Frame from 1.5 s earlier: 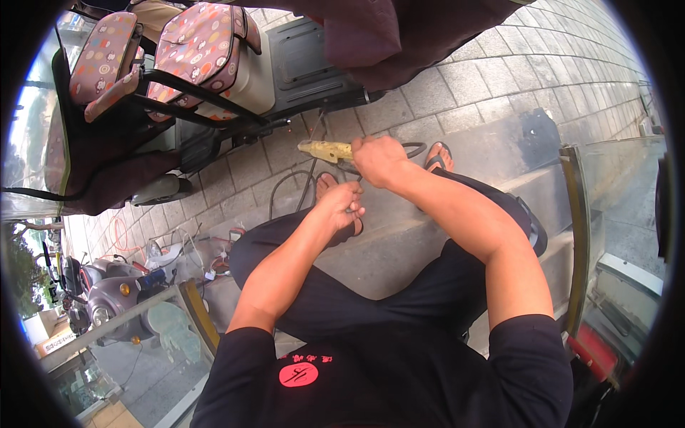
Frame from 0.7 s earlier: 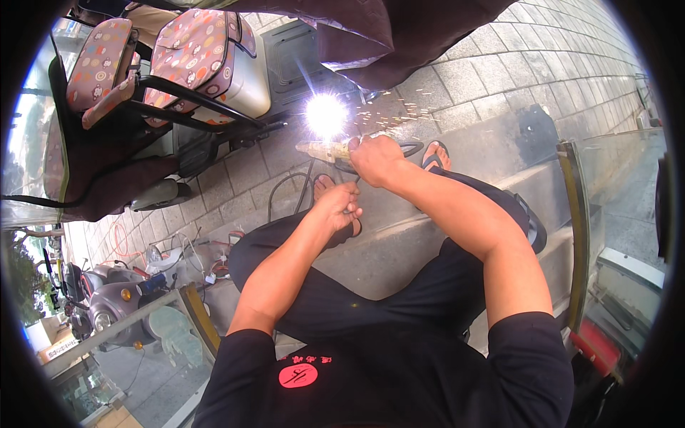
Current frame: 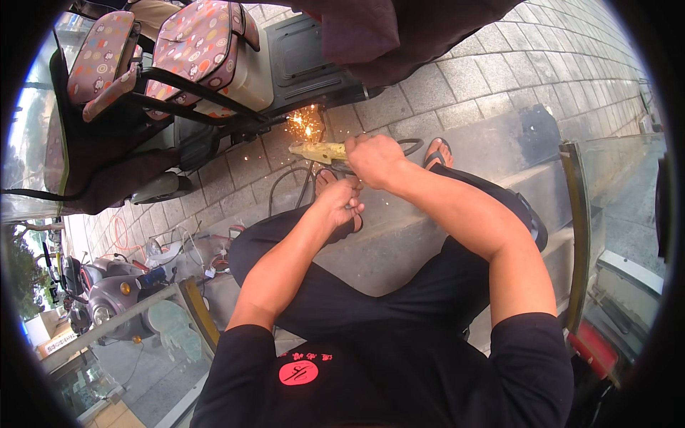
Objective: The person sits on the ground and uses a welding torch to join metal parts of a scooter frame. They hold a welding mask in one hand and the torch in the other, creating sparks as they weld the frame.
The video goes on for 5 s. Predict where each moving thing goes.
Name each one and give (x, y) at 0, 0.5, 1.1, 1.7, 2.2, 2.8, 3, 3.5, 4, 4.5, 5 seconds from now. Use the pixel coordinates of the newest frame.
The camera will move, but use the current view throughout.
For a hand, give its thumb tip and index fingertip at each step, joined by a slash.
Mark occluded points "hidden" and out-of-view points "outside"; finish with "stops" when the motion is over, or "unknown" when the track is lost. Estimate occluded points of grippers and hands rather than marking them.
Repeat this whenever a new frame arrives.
yellow welding electrode holder: (325, 152) (331, 147) (334, 144) (340, 144) (331, 144) (332, 145) (332, 146) (337, 144) stops
left hand: (359, 180)/(360, 185) (360, 183)/(359, 185) (361, 184)/(361, 185) (371, 179)/(371, 183) (372, 174)/(371, 179) (374, 174)/(373, 179) (373, 175)/(372, 180) stops
right hand: (365, 168)/(360, 148) (371, 163)/(364, 144) (372, 159)/(367, 142) (367, 156)/(375, 141) (361, 156)/(367, 136) stops

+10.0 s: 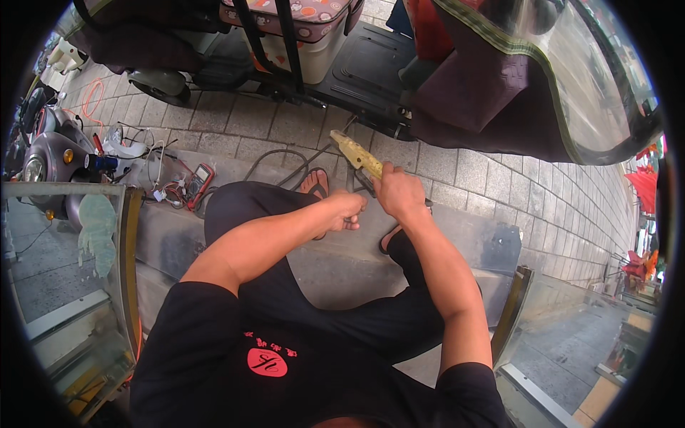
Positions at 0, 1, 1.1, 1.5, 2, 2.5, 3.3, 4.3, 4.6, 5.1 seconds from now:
yellow welding electrode holder: (360, 156) (353, 155) (354, 157) (358, 155) (361, 155) (362, 155) (353, 154) (400, 178) (401, 172) (404, 153)
right hand: (375, 180)/(390, 172) (370, 181)/(386, 171) (370, 181)/(386, 171) (374, 179)/(390, 172) (375, 177)/(391, 171) (376, 178)/(391, 171) (370, 181)/(386, 169) (414, 212)/(427, 202) (410, 202)/(421, 197) (405, 176)/(417, 182)

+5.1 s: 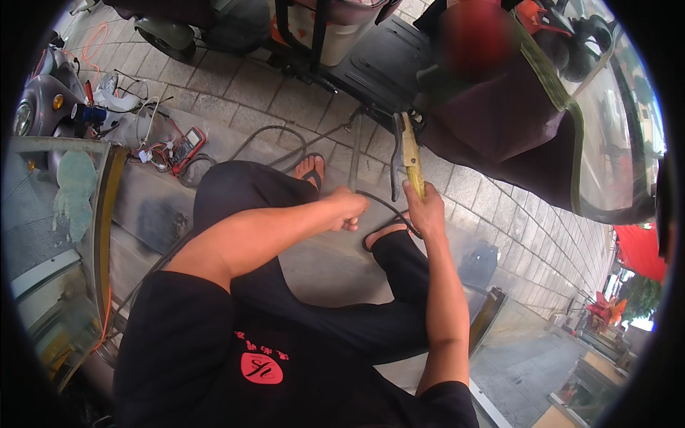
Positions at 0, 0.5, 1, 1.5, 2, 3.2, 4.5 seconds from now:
yellow welding electrode holder: (411, 158) (407, 153) (411, 156) (414, 157) (414, 156) (415, 157) (404, 177)
right hand: (408, 183)/(416, 189) (402, 176)/(411, 186) (405, 178)/(414, 189) (409, 179)/(415, 191) (409, 179)/(415, 191) (409, 180)/(416, 193) (387, 196)/(390, 205)

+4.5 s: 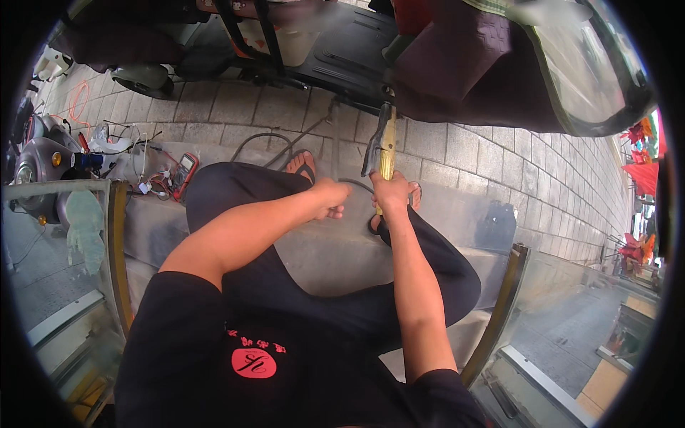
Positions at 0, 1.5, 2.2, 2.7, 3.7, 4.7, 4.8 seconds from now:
yellow welding electrode holder: (386, 148) (396, 163) (388, 177) (392, 183) (374, 180) (363, 179) (362, 186)
long gray metal rod: (335, 153) (252, 247) (137, 272) (171, 208) (194, 231) (178, 334) (175, 332)
left hand: (351, 191)/(345, 198) (196, 289)/(215, 302) (125, 316)/(142, 323) (180, 233)/(180, 237) (212, 280)/(212, 284) (235, 407)/(237, 411) (229, 399)/(233, 405)
right hand: (374, 171)/(381, 180) (378, 173)/(379, 179) (378, 179)/(376, 184) (378, 191)/(381, 195) (364, 187)/(365, 192) (353, 185)/(351, 187) (353, 185)/(352, 188)

